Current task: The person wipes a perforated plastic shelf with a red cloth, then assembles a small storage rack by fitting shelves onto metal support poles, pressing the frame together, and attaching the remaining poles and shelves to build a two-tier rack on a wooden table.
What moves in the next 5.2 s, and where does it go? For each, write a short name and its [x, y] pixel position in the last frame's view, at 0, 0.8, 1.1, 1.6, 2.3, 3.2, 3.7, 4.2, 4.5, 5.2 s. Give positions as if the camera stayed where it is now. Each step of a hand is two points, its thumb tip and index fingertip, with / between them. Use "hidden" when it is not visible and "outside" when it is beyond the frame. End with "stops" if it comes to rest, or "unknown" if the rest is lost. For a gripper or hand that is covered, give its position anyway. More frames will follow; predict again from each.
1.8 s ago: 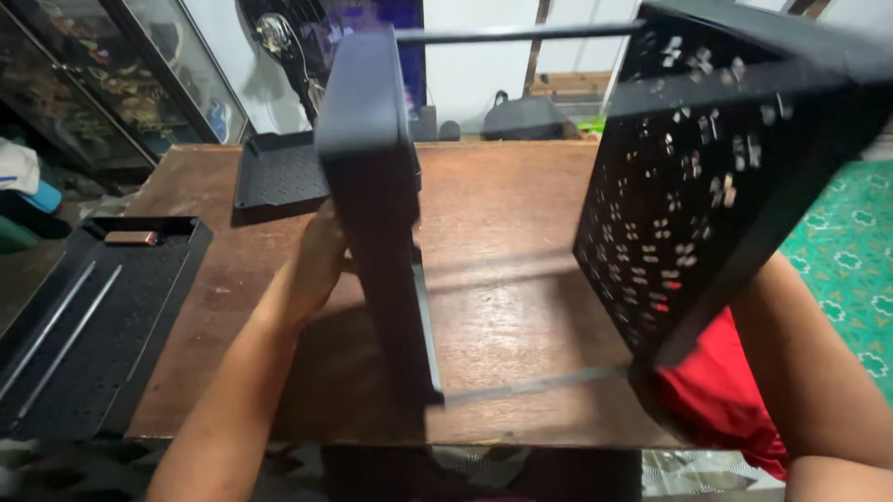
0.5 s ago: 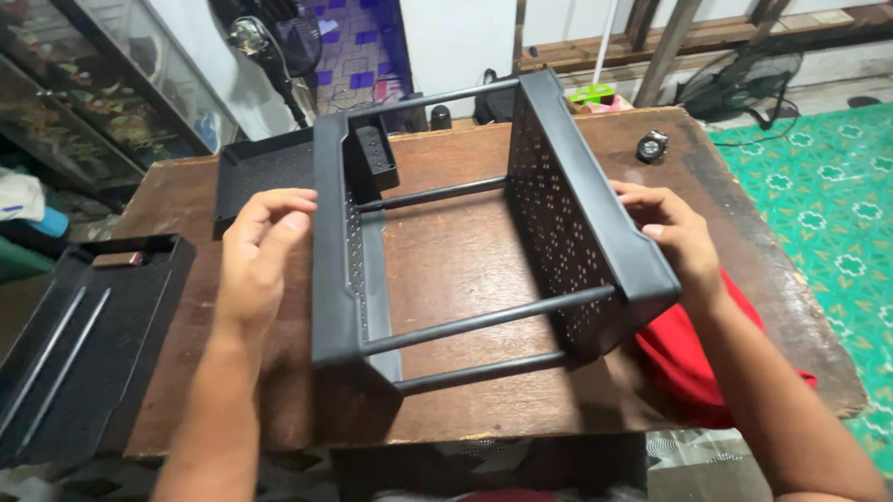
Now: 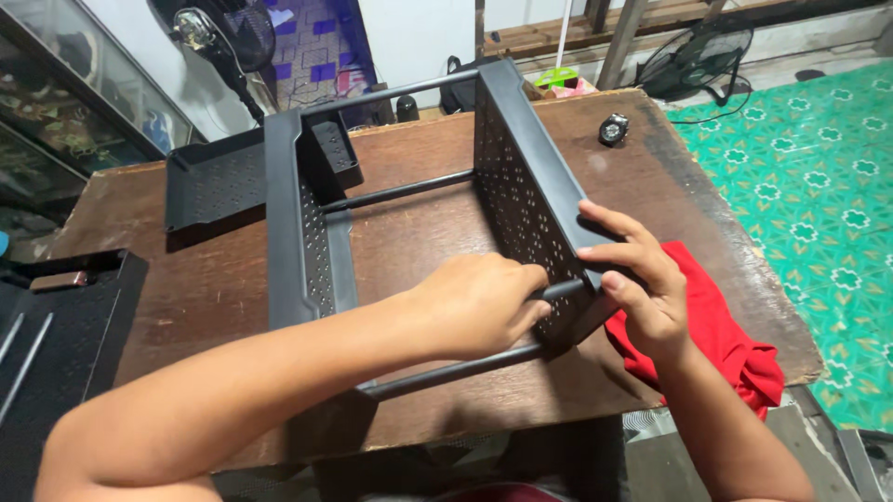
black two-tier storage rack: [419, 230] [416, 226] [430, 245] [372, 274] [373, 265] [397, 251] [394, 226] [431, 183] [446, 185] [432, 200]
left hand: [547, 317]/[531, 301] [555, 320]/[536, 312] [390, 360]/[408, 281] [186, 418]/[263, 366] [214, 312]/[228, 329] [303, 375]/[259, 326] [264, 321]/[255, 299] [324, 286]/[347, 287] [335, 285]/[336, 315] [301, 240]/[288, 223]
right hand: [608, 278]/[586, 251] [603, 281]/[582, 257] [597, 308]/[585, 274] [543, 358]/[479, 331] [454, 370]/[422, 361] [565, 191]/[560, 156] [557, 158]/[549, 118] [642, 121]/[671, 32] [659, 160]/[698, 89] outside

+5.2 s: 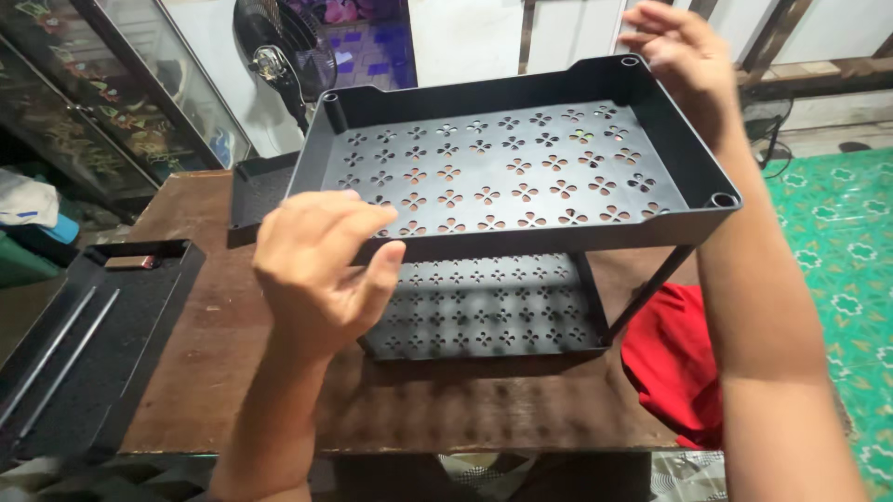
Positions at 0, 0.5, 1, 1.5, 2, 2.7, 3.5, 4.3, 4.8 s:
black two-tier storage rack: [495, 220] [512, 195] [522, 212] [526, 206] [529, 199] [538, 210] [514, 200] [436, 218] [447, 198]
left hand: [388, 238]/[375, 223] [358, 99]/[355, 55] [622, 298]/[605, 230] [617, 276]/[605, 248] [633, 266]/[616, 215] [630, 278]/[708, 253] [610, 246]/[669, 218] [459, 273]/[461, 257] [389, 253]/[389, 231]
right hand: [669, 43]/[644, 17] [726, 118]/[698, 112] [710, 289]/[648, 240] [711, 294]/[651, 236] [699, 294]/[730, 194] [642, 289]/[615, 269] [624, 277]/[584, 282] [468, 222]/[461, 173] [429, 225]/[410, 187]

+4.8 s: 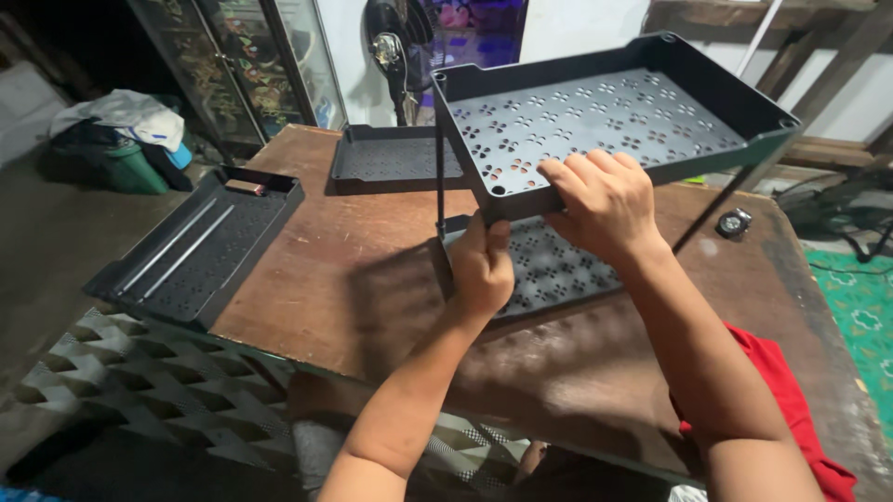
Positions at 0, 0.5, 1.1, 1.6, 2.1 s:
black two-tier storage rack: [568, 184] [579, 199] [577, 196] [567, 188] [581, 201]
left hand: [502, 221]/[504, 203] [466, 223]/[477, 228] [460, 233]/[474, 271] [450, 236]/[469, 271] [422, 148]/[423, 118]
right hand: [544, 205]/[543, 165] [542, 228]/[567, 178] [483, 411]/[481, 381] [497, 197]/[464, 160] [546, 233]/[537, 201]

